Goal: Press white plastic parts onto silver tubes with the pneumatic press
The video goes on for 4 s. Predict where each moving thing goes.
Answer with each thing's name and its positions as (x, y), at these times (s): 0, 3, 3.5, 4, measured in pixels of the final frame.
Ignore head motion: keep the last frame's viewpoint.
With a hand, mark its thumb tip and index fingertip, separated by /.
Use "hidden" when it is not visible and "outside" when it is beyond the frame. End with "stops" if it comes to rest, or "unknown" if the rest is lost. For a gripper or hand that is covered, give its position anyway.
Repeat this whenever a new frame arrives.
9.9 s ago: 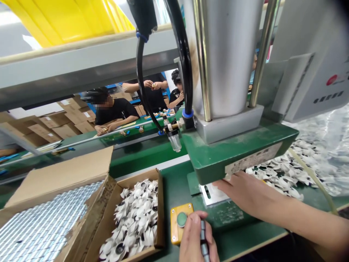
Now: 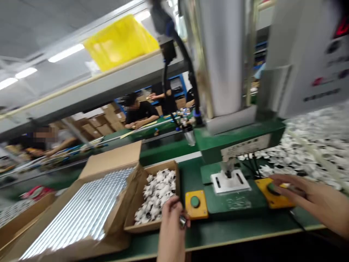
stack of short silver tubes: (183, 221) hidden hidden (205, 202)

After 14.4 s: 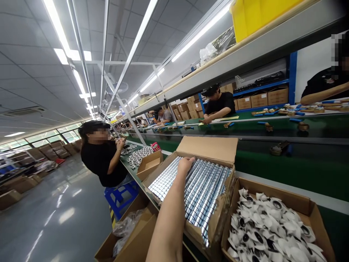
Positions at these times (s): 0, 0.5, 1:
left hand: (194, 158)/(192, 158) (190, 153)/(198, 152) unknown

